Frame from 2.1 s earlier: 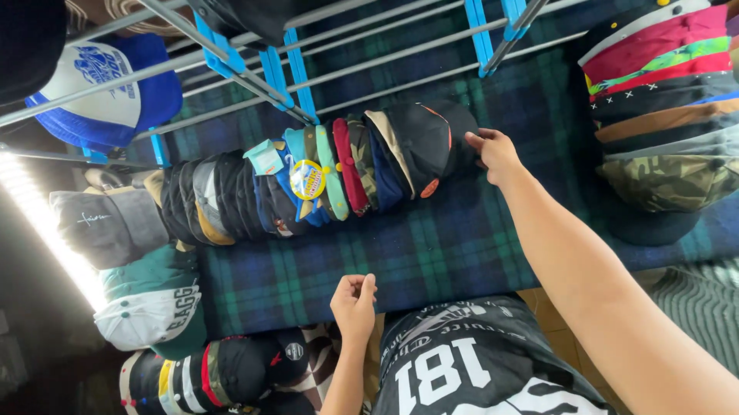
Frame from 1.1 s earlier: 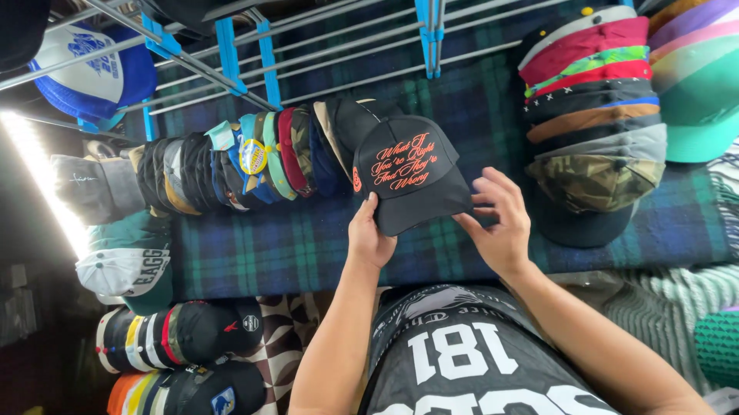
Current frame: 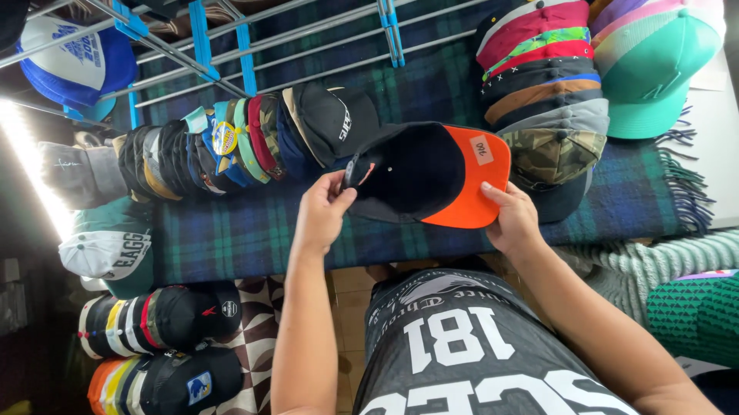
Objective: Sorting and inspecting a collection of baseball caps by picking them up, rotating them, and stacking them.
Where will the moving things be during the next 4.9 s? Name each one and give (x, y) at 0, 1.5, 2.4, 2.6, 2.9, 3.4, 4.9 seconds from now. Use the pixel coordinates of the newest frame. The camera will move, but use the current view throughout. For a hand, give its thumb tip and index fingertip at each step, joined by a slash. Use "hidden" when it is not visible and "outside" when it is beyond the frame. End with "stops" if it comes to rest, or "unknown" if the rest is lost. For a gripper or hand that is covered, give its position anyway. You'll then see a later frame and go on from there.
black cap with orange script: (425, 173) (451, 197) (574, 134) (703, 88) (651, 78) (652, 71) (643, 82)
black cap with white SUPERPUMP lettering: (337, 119) (337, 119) (337, 119) (337, 119) (337, 119) (337, 119) (397, 150)
left hand: (362, 192)/(357, 177) (394, 196)/(421, 187) (457, 182)/(486, 177) (438, 185)/(466, 180) (392, 207)/(404, 202) (365, 168)/(365, 167) (304, 130)/(328, 124)
right hand: (478, 186)/(477, 177) (508, 127)/(500, 152) (593, 206)/(598, 193) (679, 158)/(683, 154) (661, 130)/(682, 128) (628, 116)/(674, 125) (411, 178)/(411, 170)

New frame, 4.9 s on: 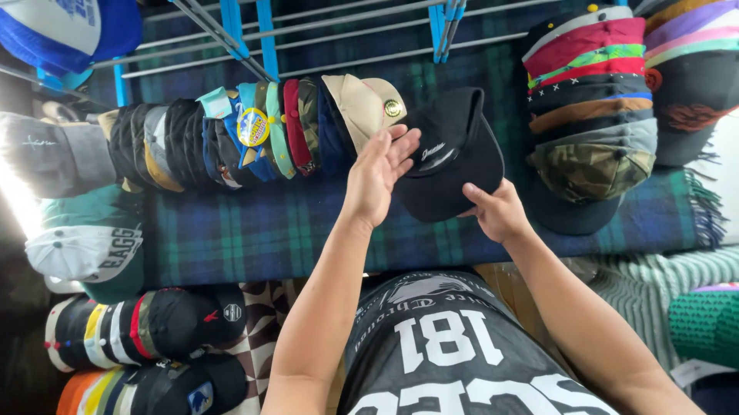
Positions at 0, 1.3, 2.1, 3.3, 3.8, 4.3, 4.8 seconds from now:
black cap with white SUPERPUMP lettering: (448, 156) (462, 174) (575, 205) (589, 193) stops
beige cap with pink lettering: (364, 110) (364, 110) (364, 110) (411, 136) (370, 160) (437, 153) (388, 182)
black cap with small red-orange logo: hidden hidden hidden hidden (359, 181) (317, 212) (312, 208)
left hand: (383, 133)/(405, 128) (416, 180)/(438, 182) (502, 207)/(483, 197) (393, 116)/(383, 120) (349, 143)/(337, 137) (271, 223)/(274, 209) (363, 211)/(379, 189)
right hand: (468, 188)/(468, 179) (490, 223)/(511, 201) (570, 250)/(600, 227) (486, 222)/(502, 197) (419, 193)/(417, 179) (494, 181)/(490, 182) (398, 249)/(407, 230)

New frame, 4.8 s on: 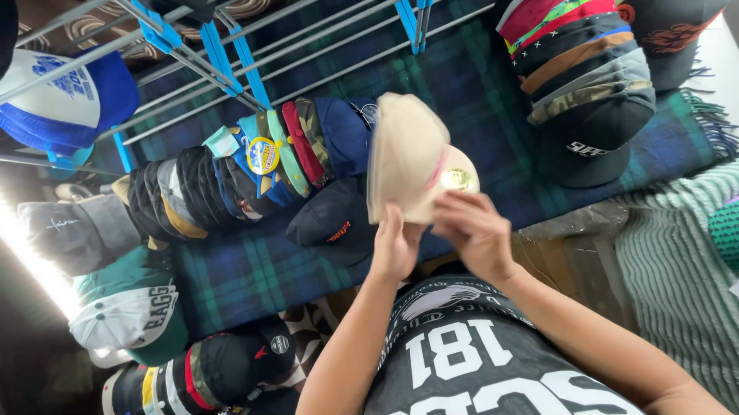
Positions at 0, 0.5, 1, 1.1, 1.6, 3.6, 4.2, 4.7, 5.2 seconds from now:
beige cap with pink lettering: (416, 161) (500, 167) (467, 55) (464, 61) stops
black cap with small red-orange logo: (333, 222) (333, 222) (333, 222) (333, 222) (333, 222) outside hidden hidden hidden
navy cap with Y logo: (344, 136) (344, 136) (344, 136) (344, 136) (344, 136) (344, 136) (355, 127) (362, 141) (387, 173)
left hand: (390, 203)/(398, 180) (451, 185)/(457, 185) (404, 291)/(405, 284) (402, 303)/(402, 297) (339, 258)/(338, 265) (403, 270)/(392, 259) (419, 261)/(410, 253) (380, 251)/(383, 242) (376, 207)/(375, 195)
right hand: (433, 231)/(438, 209) (521, 204)/(522, 188) (472, 98)/(478, 88) (471, 96)/(477, 92) (465, 145)/(465, 145) outside (386, 126)/(400, 107) (397, 157)/(401, 144) (438, 221)/(417, 205)

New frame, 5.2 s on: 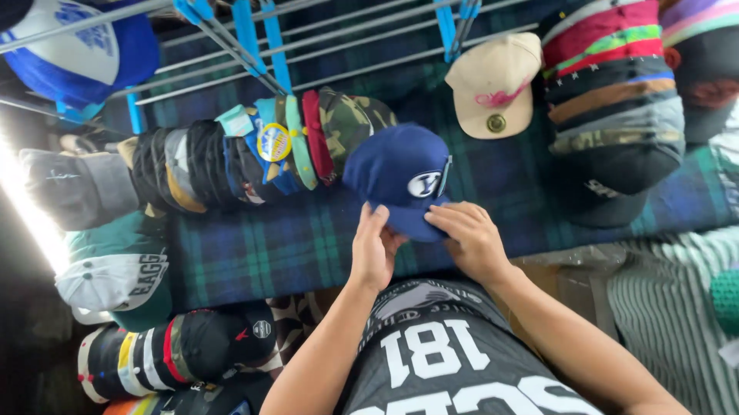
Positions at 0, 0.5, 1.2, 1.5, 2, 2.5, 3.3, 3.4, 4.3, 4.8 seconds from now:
navy cap with Y logo: (401, 179) (470, 199) (607, 210) (609, 185) (618, 182) (619, 189) stops
green camouflage cap with white script: (352, 121) (352, 121) (352, 121) (352, 121) (361, 125) (421, 165) (425, 163) (430, 158) (493, 94) (512, 92)
red cap with duck mask logo: (315, 136) (315, 136) (315, 136) (315, 136) (315, 136) (315, 136) (315, 136) (315, 136) (342, 123) (419, 146)
left hand: (384, 211)/(384, 199) (461, 218)/(453, 187) (570, 220)/(543, 208) (524, 230)/(507, 219) (370, 161)/(328, 162) (405, 151)/(397, 160) (378, 194)/(399, 168) (386, 190)/(389, 173) (333, 165)/(309, 164) (391, 156)/(387, 159)
right hand: (444, 235)/(426, 217) (508, 217)/(505, 214) (609, 242)/(636, 225) (574, 206)/(648, 189) (582, 198)/(661, 192) (510, 244)/(553, 208) (444, 222)/(442, 204) (463, 222)/(437, 203) (492, 130)/(525, 116) (460, 192)/(473, 151)

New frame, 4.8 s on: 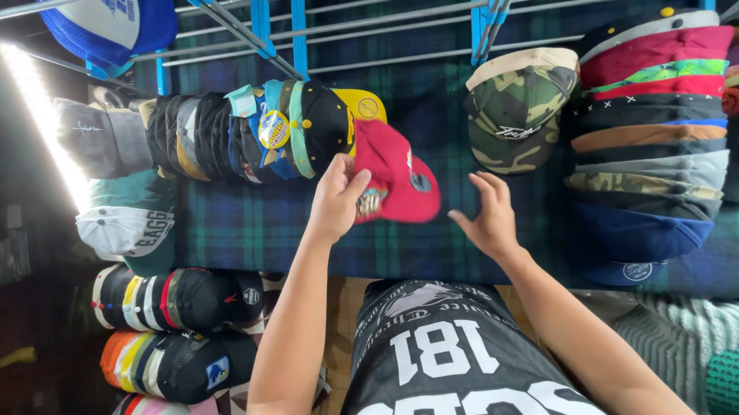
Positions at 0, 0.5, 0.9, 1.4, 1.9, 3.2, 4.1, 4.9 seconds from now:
red cap with duck mask logo: (393, 173) (391, 230) (396, 259) (410, 245) (462, 259) (526, 171) (520, 121) (520, 121)
black cap with yellow brim: (337, 121) (337, 121) (337, 121) (337, 121) (337, 121) (337, 121) (345, 127) (401, 195)
left hand: (374, 173)/(370, 174) (340, 223)/(348, 215) (333, 237)/(389, 213) (372, 241)/(395, 230) (401, 251)/(423, 240) (398, 246)/(403, 229) (338, 154)/(309, 146) (365, 187)/(347, 181)
right hand: (453, 214)/(473, 175) (438, 249)/(431, 241) (426, 262)/(430, 256) (420, 302)/(431, 265) (513, 231)/(486, 226) (530, 195)/(539, 187) (493, 222)/(513, 214) (462, 209)/(454, 196)

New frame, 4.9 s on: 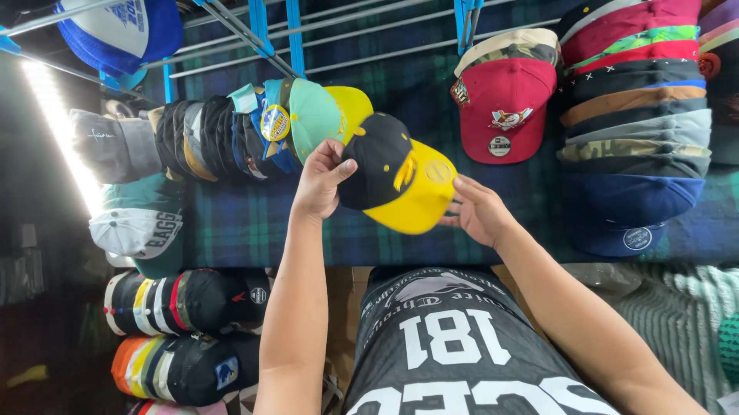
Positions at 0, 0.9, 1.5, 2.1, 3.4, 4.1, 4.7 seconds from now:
black cap with yellow brim: (396, 173) (504, 136) (509, 131) stops
mint green cap with yellow brim: (323, 115) (323, 115) (329, 111) (356, 179) (433, 179) (368, 241) (246, 335)
brown patterned cap with tan brim: hidden hidden (293, 99) (338, 234) (325, 210) stops
left hand: (360, 161)/(342, 157) (345, 194)/(328, 185) (333, 131)/(307, 135) (312, 139)/(325, 148) (368, 234)/(387, 184) (329, 258)/(352, 237) (300, 353)/(282, 333)
right hand: (454, 179)/(447, 171) (521, 165)/(535, 154) (489, 193)/(506, 176) (418, 191)/(401, 187) (472, 223)/(460, 213) (416, 190)/(398, 198) (319, 259)/(315, 259)

